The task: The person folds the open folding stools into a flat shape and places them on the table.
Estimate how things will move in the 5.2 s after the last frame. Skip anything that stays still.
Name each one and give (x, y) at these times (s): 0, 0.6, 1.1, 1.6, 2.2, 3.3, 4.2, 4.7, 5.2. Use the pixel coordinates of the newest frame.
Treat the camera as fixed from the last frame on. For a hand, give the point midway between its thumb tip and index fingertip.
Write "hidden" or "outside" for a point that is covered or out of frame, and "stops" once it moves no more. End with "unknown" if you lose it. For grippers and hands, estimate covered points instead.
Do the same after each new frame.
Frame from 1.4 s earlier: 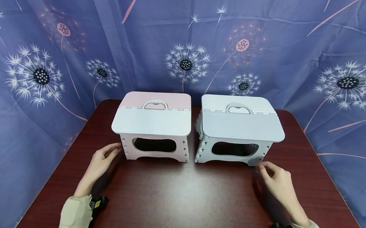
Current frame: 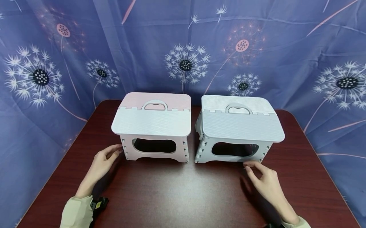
right hand: (248, 166) (241, 165) (236, 165) (232, 165) (226, 166) (216, 166) (210, 166) (206, 163) (201, 160)

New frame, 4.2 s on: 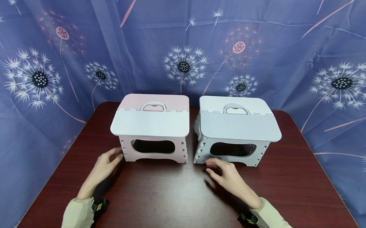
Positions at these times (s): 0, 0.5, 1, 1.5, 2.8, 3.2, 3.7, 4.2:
left hand: (125, 151) (126, 152) (127, 152) (127, 151) (127, 150) (130, 148) (132, 150) (134, 150)
right hand: (208, 166) (205, 164) (200, 160) (195, 157) (188, 156) (188, 154) (184, 152) (183, 149)

